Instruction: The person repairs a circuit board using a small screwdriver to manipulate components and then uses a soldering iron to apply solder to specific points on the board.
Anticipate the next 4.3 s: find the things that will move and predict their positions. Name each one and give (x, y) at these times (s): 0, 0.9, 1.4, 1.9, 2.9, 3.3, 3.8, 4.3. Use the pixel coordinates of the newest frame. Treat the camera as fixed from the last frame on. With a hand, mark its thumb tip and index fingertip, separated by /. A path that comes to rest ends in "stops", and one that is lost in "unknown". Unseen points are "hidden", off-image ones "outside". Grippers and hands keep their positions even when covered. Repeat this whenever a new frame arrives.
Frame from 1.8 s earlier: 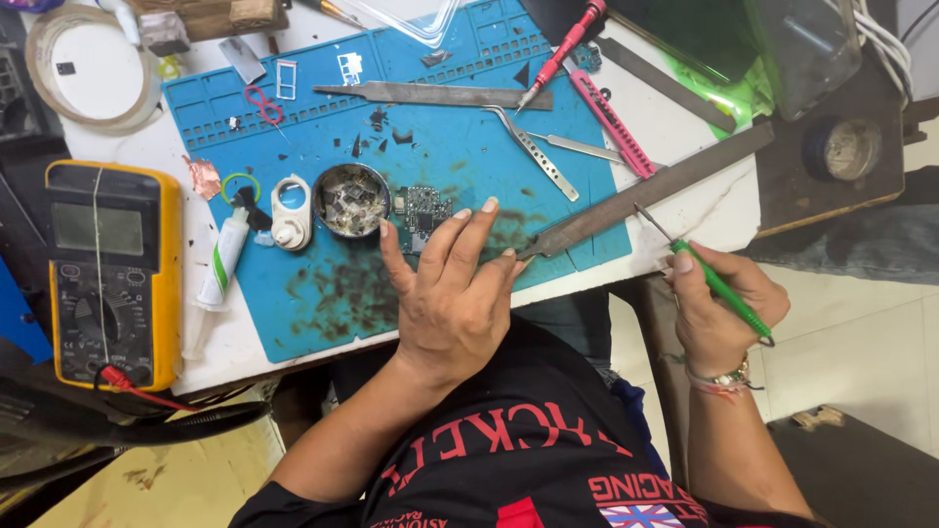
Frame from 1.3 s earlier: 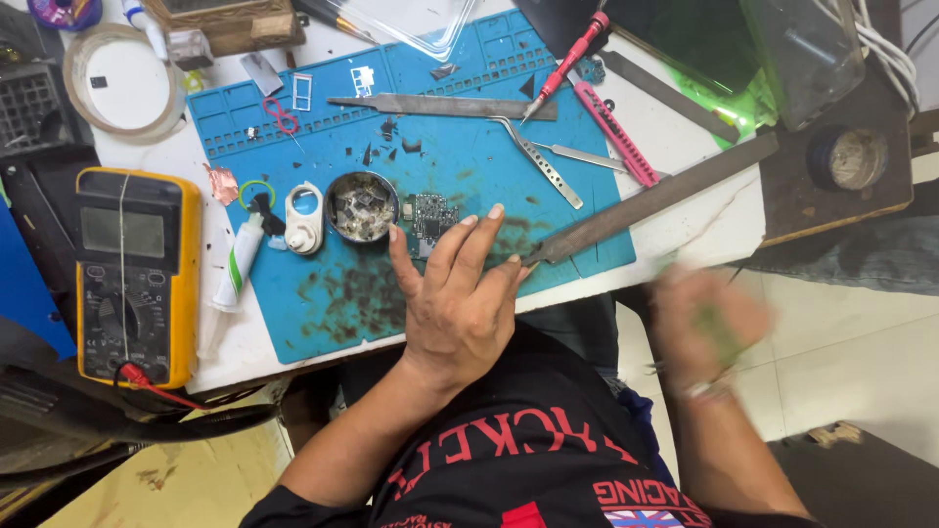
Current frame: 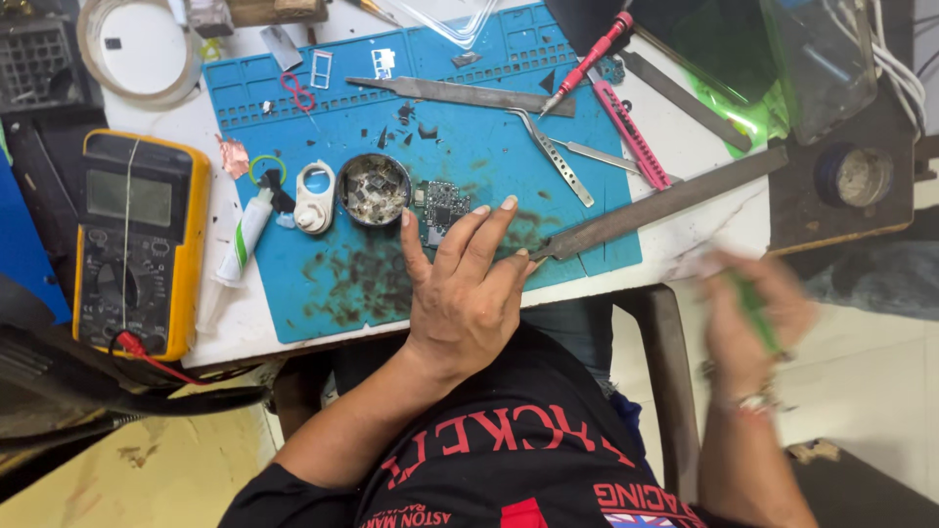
green soldering iron: (748, 301) (625, 275) (562, 280) (553, 281) (554, 283) (555, 286) (543, 290) (543, 287)
left hand: (528, 265)/(520, 257) (457, 266)/(429, 240) (453, 270)/(435, 239) (452, 268)/(435, 246) stops
right hand: (683, 272)/(677, 257) (616, 257)/(611, 233) (532, 263)/(545, 254) (526, 267)/(537, 258) (529, 272)/(538, 261) (535, 269)/(548, 254) (519, 271)/(529, 261) (519, 270)/(527, 260)

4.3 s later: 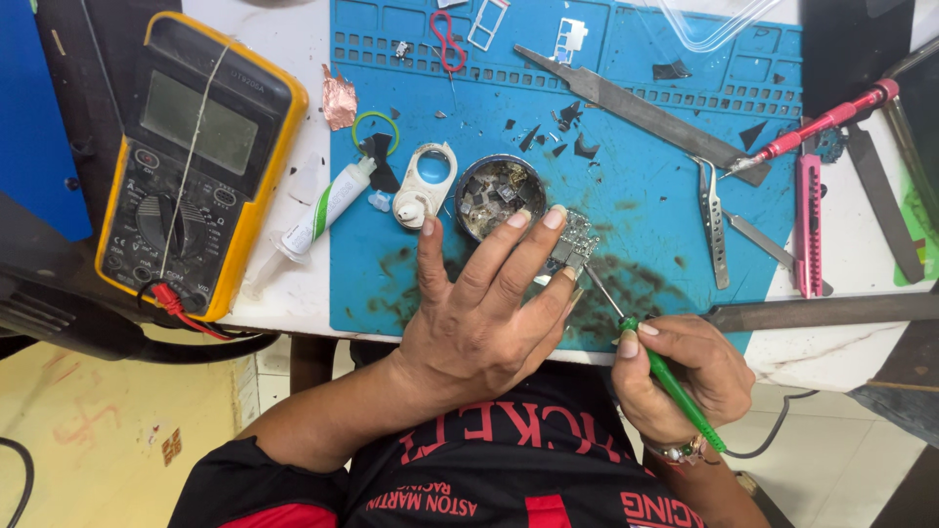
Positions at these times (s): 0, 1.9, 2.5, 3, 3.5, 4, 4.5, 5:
green soldering iron: (657, 367) (665, 356) (684, 352) (608, 295) (709, 382) outside outside outside
round metal tin of flux and scraps: (500, 199) (500, 199) (500, 199) (497, 189) (511, 182) (500, 182) (487, 172) (474, 172)
right hand: (631, 331)/(651, 330) (638, 322)/(660, 316) (662, 313)/(683, 312) (563, 257)/(579, 252) (652, 348)/(664, 317) outside outside outside

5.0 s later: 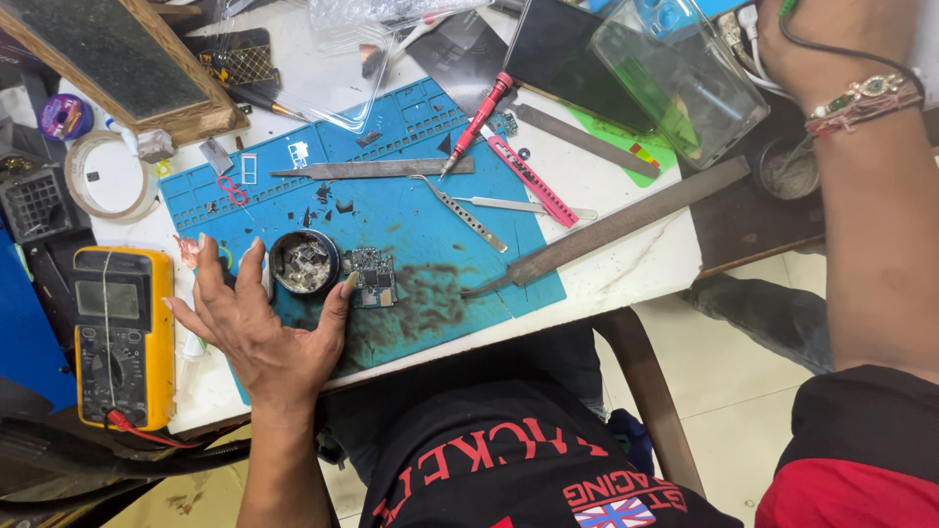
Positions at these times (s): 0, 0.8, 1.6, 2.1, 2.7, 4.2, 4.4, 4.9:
green soldering iron: (789, 7) hidden (466, 325) (456, 324) (451, 326) (461, 323) (458, 327) (446, 328)
left hand: (352, 287)/(260, 246) (355, 298)/(274, 253) (373, 319)/(340, 289) (366, 323)/(354, 306) (366, 322)/(356, 308) (365, 321)/(354, 307) (366, 322)/(356, 310) (368, 321)/(357, 315)
right hand: (822, 8)/outside (791, 33)/(793, 24) (440, 310)/(446, 296) (432, 312)/(436, 299) (430, 311)/(434, 301) (439, 307)/(446, 295) (438, 313)/(449, 299) (428, 311)/(430, 302)

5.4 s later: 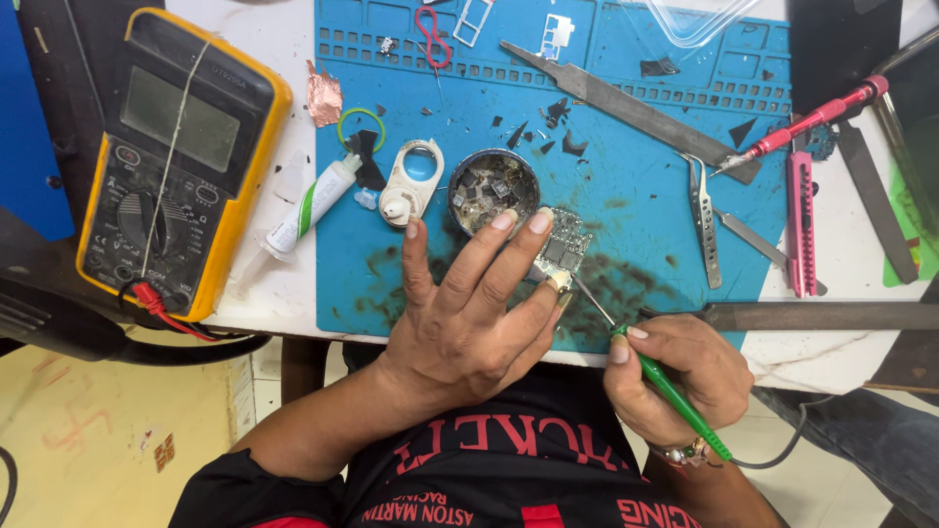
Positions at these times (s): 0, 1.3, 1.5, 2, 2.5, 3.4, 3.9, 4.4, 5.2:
green soldering iron: (653, 374) (651, 373) (649, 372) (654, 368) (655, 368) (677, 358) (664, 319) (659, 312) (752, 317)
round metal tin of flux and scraps: (494, 194) (494, 194) (494, 194) (494, 194) (494, 194) (557, 230) (567, 234) (568, 234) (499, 163)
left hand: (552, 310)/(537, 297) (549, 311)/(535, 298) (548, 309)/(533, 297) (548, 307)/(532, 297) (552, 308)/(534, 298) (564, 279)/(521, 194) (571, 281)/(540, 202) (576, 280)/(538, 202) (530, 226)/(452, 134)
right hand: (623, 331)/(644, 332) (621, 333)/(640, 333) (617, 333)/(640, 333) (621, 328)/(645, 329) (625, 327)/(647, 329) (647, 328)/(670, 313) (640, 293)/(663, 281) (643, 295)/(661, 281) (766, 325)/(746, 296)

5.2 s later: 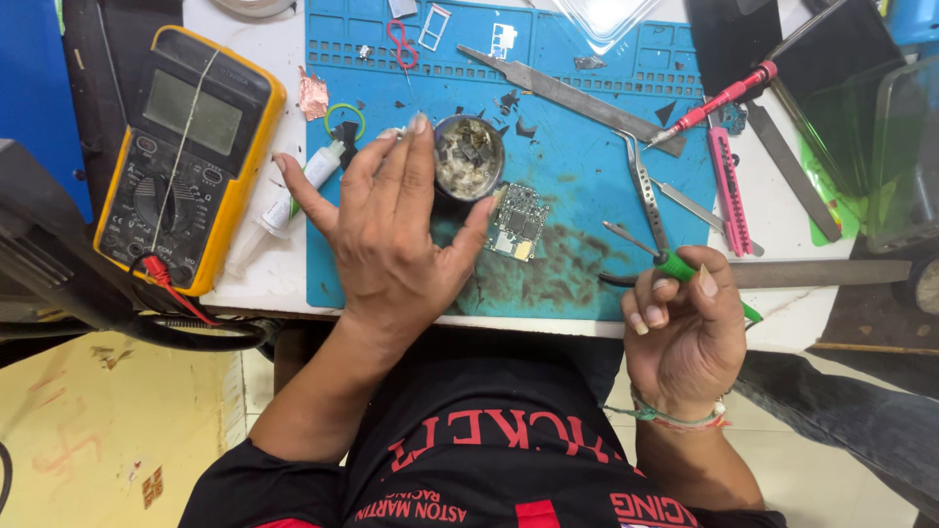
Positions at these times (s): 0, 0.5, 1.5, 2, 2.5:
green soldering iron: (695, 279) (653, 304) (636, 310) (635, 312) (649, 312)
left hand: (495, 207)/(424, 130) (532, 267)/(506, 219) (523, 266)/(520, 246) (523, 268)/(521, 247) (530, 267)/(509, 221)
right hand: (707, 283)/(688, 261) (626, 282)/(642, 273) (607, 287)/(626, 278) (605, 286)/(622, 280) (626, 289)/(642, 282)

